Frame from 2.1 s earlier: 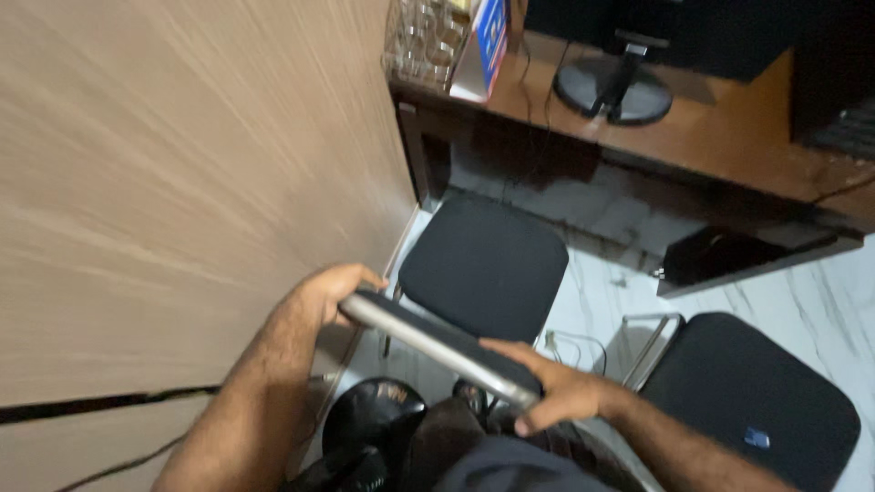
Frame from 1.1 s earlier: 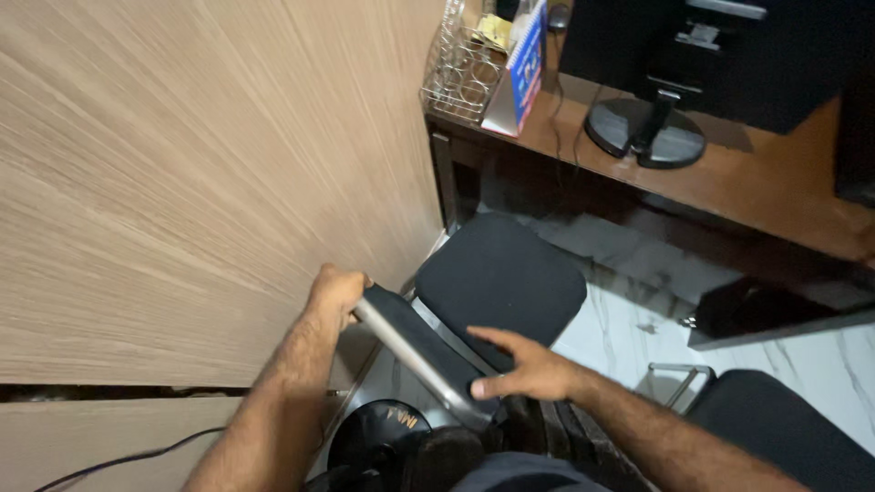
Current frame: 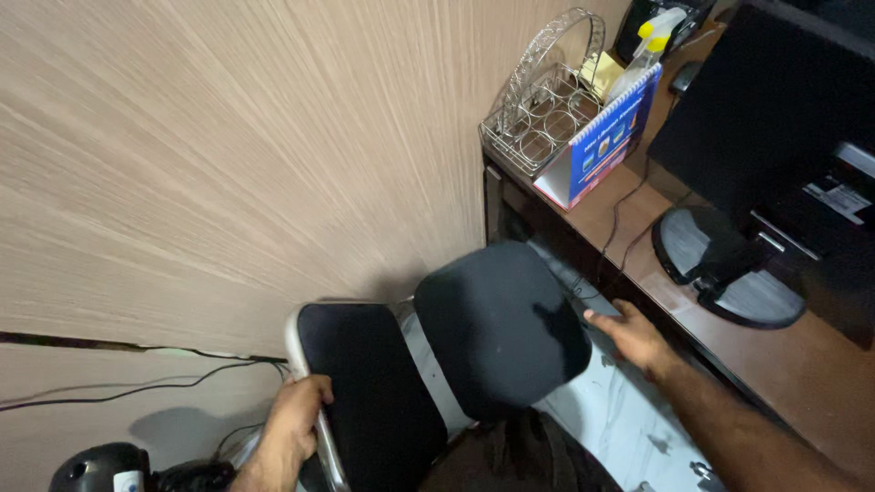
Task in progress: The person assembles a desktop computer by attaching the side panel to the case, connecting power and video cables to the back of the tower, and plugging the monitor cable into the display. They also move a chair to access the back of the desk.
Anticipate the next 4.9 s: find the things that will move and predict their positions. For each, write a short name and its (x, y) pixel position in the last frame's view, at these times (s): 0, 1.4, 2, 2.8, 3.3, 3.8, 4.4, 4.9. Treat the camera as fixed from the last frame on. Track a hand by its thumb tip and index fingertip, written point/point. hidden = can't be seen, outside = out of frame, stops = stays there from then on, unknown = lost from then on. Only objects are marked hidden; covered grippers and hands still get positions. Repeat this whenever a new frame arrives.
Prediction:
black padded folding chair: (440, 358) (434, 357) (494, 321) stops
thin black USB cable: (608, 246) (651, 367) (701, 348) outside outside outside outside outside
thin black USB cable: (629, 253) (658, 360) (702, 348) outside outside outside outside outside
left hand: (333, 386)/(329, 373) (360, 356)/(329, 307) (688, 376)/(703, 392) outside (855, 345)/outside outside/(856, 315) outside outside
right hand: (576, 302)/(608, 292) (674, 319)/(680, 308) (780, 365)/(729, 316) (854, 427)/(818, 464) outside outside outside outside

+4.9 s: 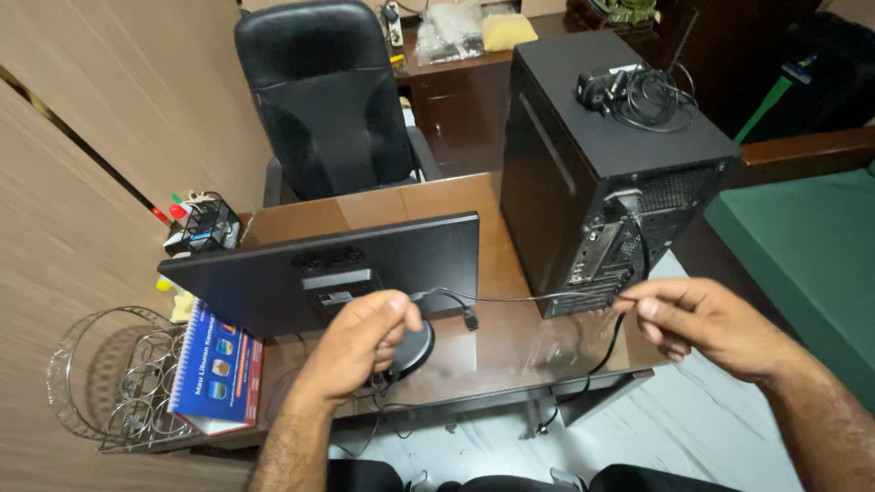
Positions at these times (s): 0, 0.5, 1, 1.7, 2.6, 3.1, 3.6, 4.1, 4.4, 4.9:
thin black USB cable: (520, 298) (564, 358) (566, 360) (573, 315) (565, 321) (560, 322) (561, 320) (590, 300) (584, 310) (590, 259)
thin black USB cable: (444, 294) (525, 371) (537, 370) (547, 311) (554, 298) (550, 287) (563, 271) (568, 250) (571, 236) (587, 227)
left hand: (397, 297)/(410, 328) (500, 383)/(514, 398) (524, 381)/(534, 397) (531, 325)/(544, 330) (540, 312)/(551, 317) (534, 301)/(546, 309) (550, 268)/(558, 269) (590, 258)/(593, 271) (596, 245)/(584, 208) (585, 242)/(598, 169)
right hand: (639, 302)/(617, 305) (678, 257)/(657, 275) (604, 253)/(604, 270) (604, 249)/(607, 261) (592, 252)/(578, 259) (597, 247)/(595, 266) (595, 250)/(582, 262) (604, 274)/(587, 291) (611, 257)/(594, 273) (597, 250)/(581, 266)

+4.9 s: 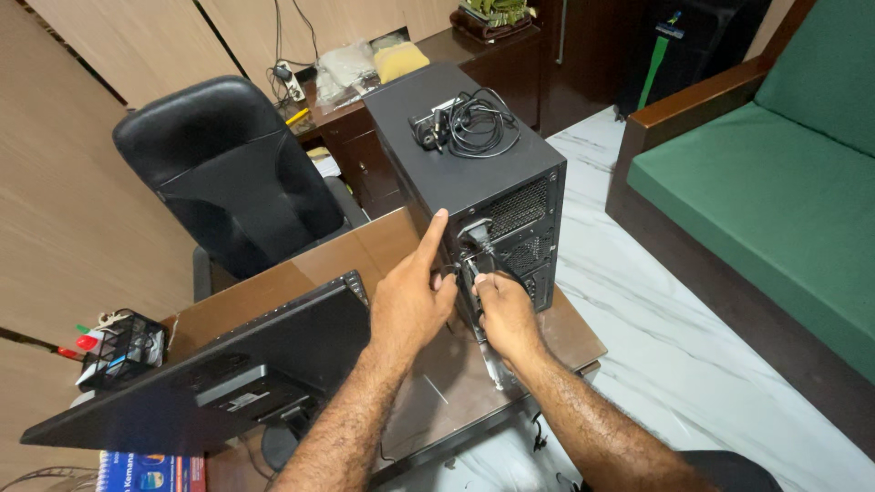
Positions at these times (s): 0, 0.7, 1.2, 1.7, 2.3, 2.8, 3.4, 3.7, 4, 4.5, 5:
thin black USB cable: (468, 294) (464, 293) (465, 297) (467, 287) (472, 285) (466, 287) (464, 285) (457, 371) (436, 389) (454, 360) (471, 336)
thin black USB cable: (446, 269) (442, 271) (442, 274) hidden hidden hidden hidden (449, 324) hidden hidden hidden
left hand: (449, 283)/(438, 212) (443, 281)/(439, 210) (443, 282)/(440, 211) (454, 291)/(437, 224) (458, 284)/(432, 210) (451, 286)/(437, 210) (454, 286)/(438, 213) (441, 319)/(431, 274) (418, 345)/(420, 310) (441, 349)/(440, 316) (473, 308)/(483, 304)
right hand: (480, 278)/(472, 296) (486, 271)/(478, 281) (486, 272)/(475, 286) (478, 285)/(474, 292) (486, 281)/(492, 282) (479, 281)/(492, 290) (476, 278)/(482, 279) (504, 330)/(494, 345) (484, 363)/(472, 371) (456, 357)/(458, 377) (487, 323)/(482, 328)

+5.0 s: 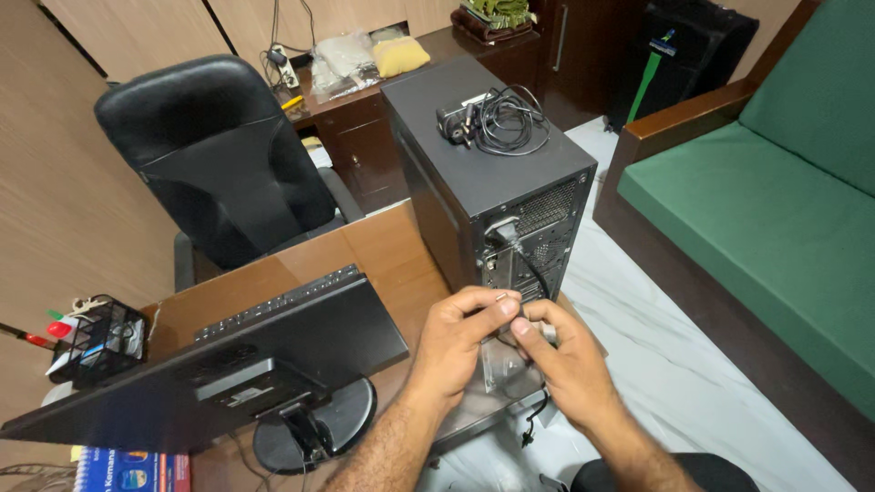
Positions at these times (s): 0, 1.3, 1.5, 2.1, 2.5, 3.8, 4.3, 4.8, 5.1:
thin black USB cable: (511, 335) (457, 385) (476, 373) (471, 380) stops
thin black USB cable: hidden (438, 406) (438, 406) (585, 396) (545, 340) (494, 351) (486, 354) (482, 361) (483, 362)
left hand: (508, 306)/(515, 303) (465, 249)/(484, 202) (471, 243)/(488, 199) (575, 415)/(572, 408) (540, 367)/(562, 378) (479, 265)/(489, 198) stops
right hand: (517, 322)/(509, 328) (491, 273)/(502, 280) (485, 293)/(508, 272) (655, 306)/(579, 269) (561, 337)/(535, 295) (510, 292)/(510, 283) (506, 280)/(499, 279) (503, 272)/(503, 263) (500, 269)/(496, 257)

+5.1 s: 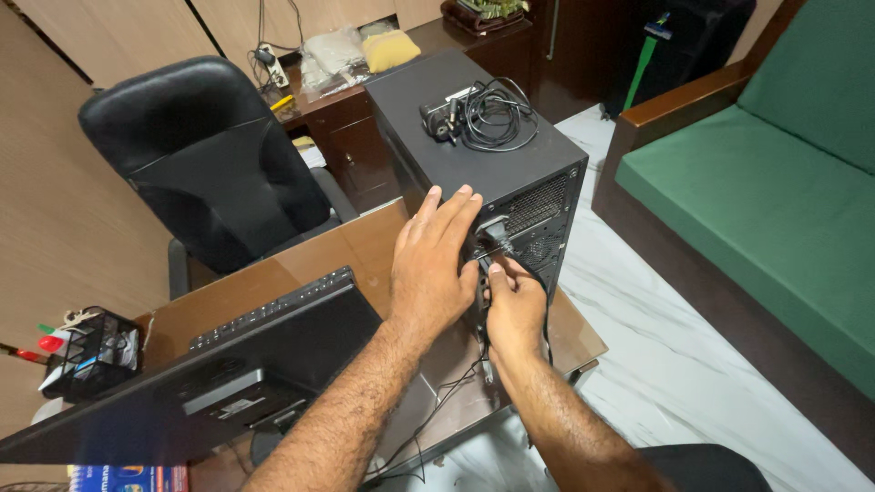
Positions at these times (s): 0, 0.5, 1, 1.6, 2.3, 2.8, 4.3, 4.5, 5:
thin black USB cable: (479, 364) (520, 340) stops
left hand: (469, 265)/(474, 198) (478, 270)/(474, 197) (502, 287)/(478, 205) outside/(706, 490) outside outside outside outside outside
right hand: (492, 268)/(489, 255) (495, 297)/(502, 276) (590, 363)/(582, 343) outside outside outside outside outside outside

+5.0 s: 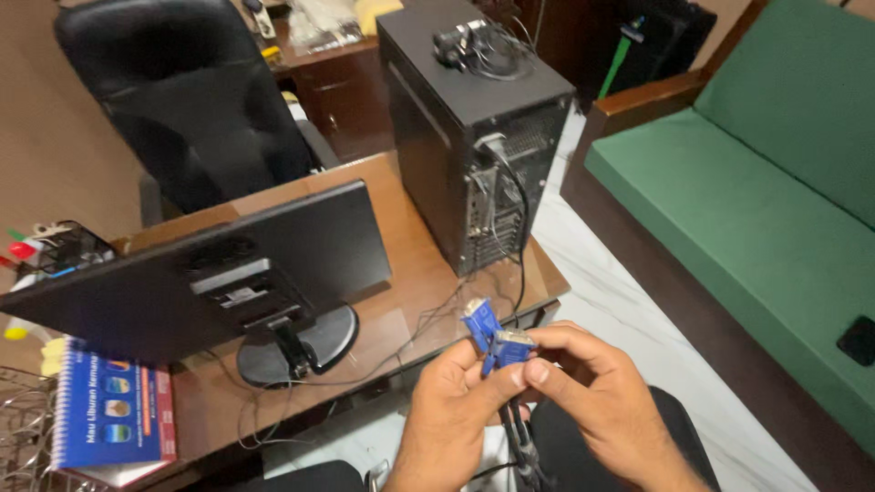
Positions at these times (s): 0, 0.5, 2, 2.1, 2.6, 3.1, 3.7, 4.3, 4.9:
VGA cable with blue plugs: (506, 390) (431, 364) (485, 305) (485, 309) (486, 301) (492, 303) (498, 297) (501, 299) (504, 290)
left hand: (517, 371)/(525, 353) (413, 312)/(436, 329) (447, 229)/(447, 227) (451, 225)/(449, 222) (468, 209)/(473, 216) (473, 207)/(481, 225) (477, 205)/(482, 221) (484, 201)/(487, 214) (483, 200)/(487, 213)
right hand: (535, 367)/(520, 349) (480, 299)/(456, 309) (492, 214)/(492, 229) (488, 213)/(490, 230) (485, 207)/(485, 226) (488, 204)/(490, 224) (495, 198)/(488, 221) (503, 196)/(497, 217) (506, 197)/(499, 214)

